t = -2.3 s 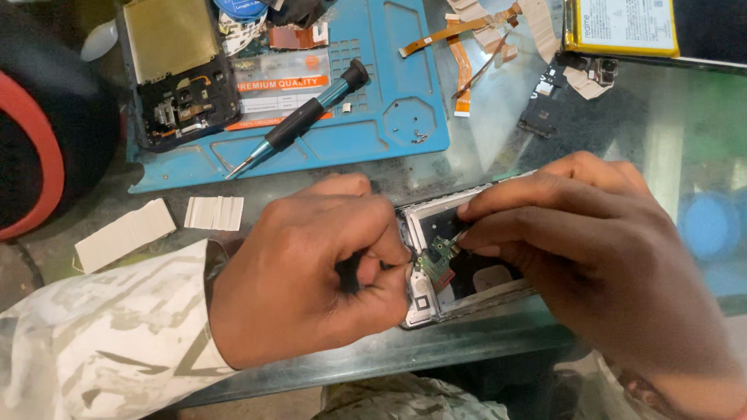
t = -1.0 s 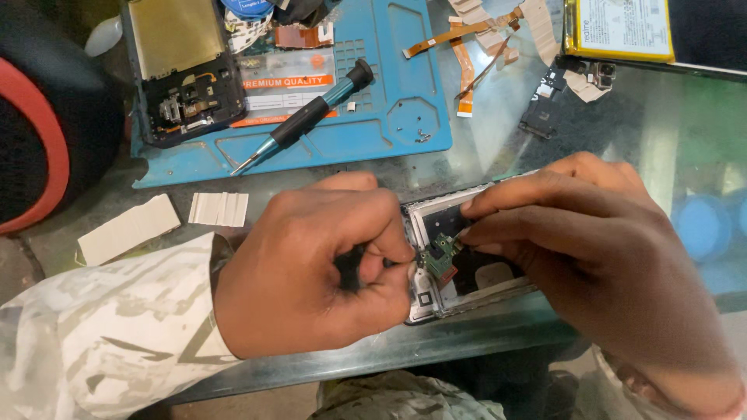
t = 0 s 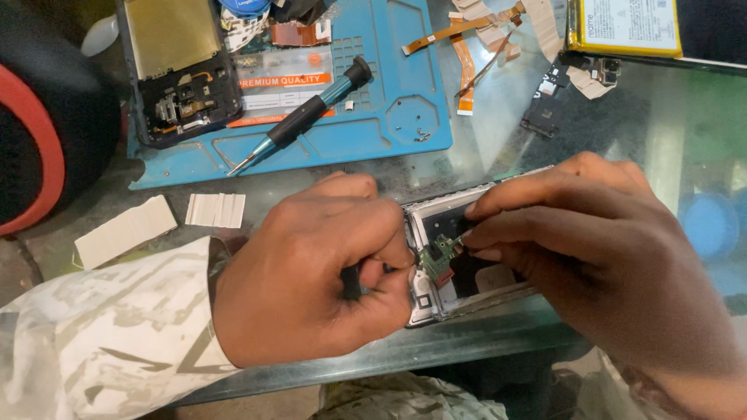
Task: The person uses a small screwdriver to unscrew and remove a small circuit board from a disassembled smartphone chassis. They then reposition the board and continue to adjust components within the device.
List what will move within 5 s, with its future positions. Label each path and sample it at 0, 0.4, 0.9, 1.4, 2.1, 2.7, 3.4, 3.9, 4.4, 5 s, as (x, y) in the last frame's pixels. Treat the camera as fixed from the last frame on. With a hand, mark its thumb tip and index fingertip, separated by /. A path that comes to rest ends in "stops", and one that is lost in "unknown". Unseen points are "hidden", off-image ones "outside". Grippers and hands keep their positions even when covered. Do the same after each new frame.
small black screwdriver: (351, 280) (352, 284) (354, 285) (353, 278) (351, 271) (348, 269) (348, 262) (349, 182) hidden hidden
left hand: (396, 286)/(375, 279) (398, 292)/(380, 287) (398, 288)/(380, 283) (398, 284)/(379, 279) (395, 281)/(380, 273) (396, 287)/(374, 278) (393, 273)/(379, 263) (338, 211)/(308, 199) (303, 233)/(279, 214) (305, 195)/(315, 171)

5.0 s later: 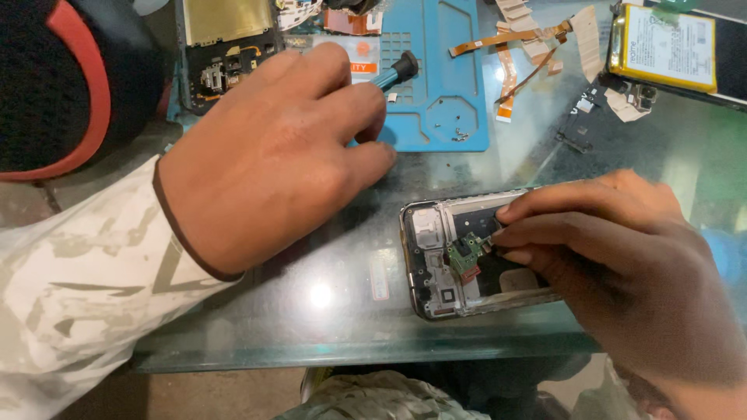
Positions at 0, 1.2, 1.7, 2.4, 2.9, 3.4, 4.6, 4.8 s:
small green circuit board: (467, 254) (482, 227) (479, 227) (471, 241) (473, 239) (480, 231) (478, 233) (475, 235)
left hand: (350, 175)/(362, 153) (460, 207)/(466, 198) (465, 210)/(461, 204) (483, 281)/(463, 212) (470, 290)/(468, 229) (472, 237)/(474, 215) (463, 248)/(465, 229) (460, 254)/(465, 231)
right hand: (528, 252)/(511, 232) (477, 221)/(516, 199) (484, 213)/(509, 192) (480, 232)/(507, 217) (473, 252)/(496, 240) (489, 228)/(505, 216) (450, 275)/(487, 211) (470, 253)/(481, 218)

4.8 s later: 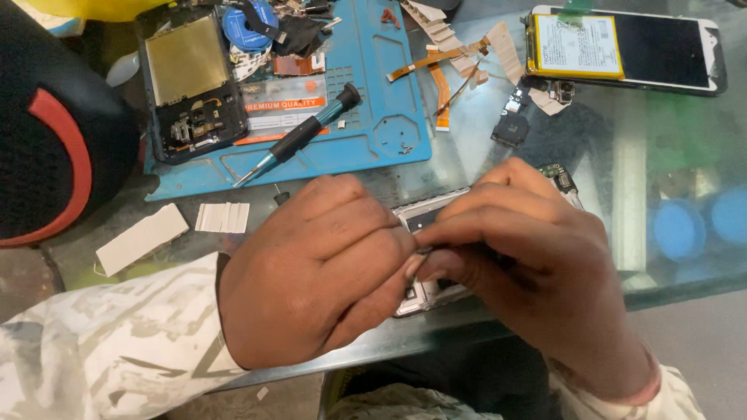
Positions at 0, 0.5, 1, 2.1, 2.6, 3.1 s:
small green circuit board: (424, 252) (423, 244) (422, 237) (417, 241) stops
left hand: (409, 272)/(408, 250) (403, 240)/(399, 245) (400, 236)/(392, 246) (393, 260)/(386, 258) (391, 251)/(388, 260) (395, 253)/(387, 253)
right hand: (426, 268)/(430, 234) (441, 236)/(438, 230) (444, 234)/(439, 239) (437, 239)/(438, 239) stops

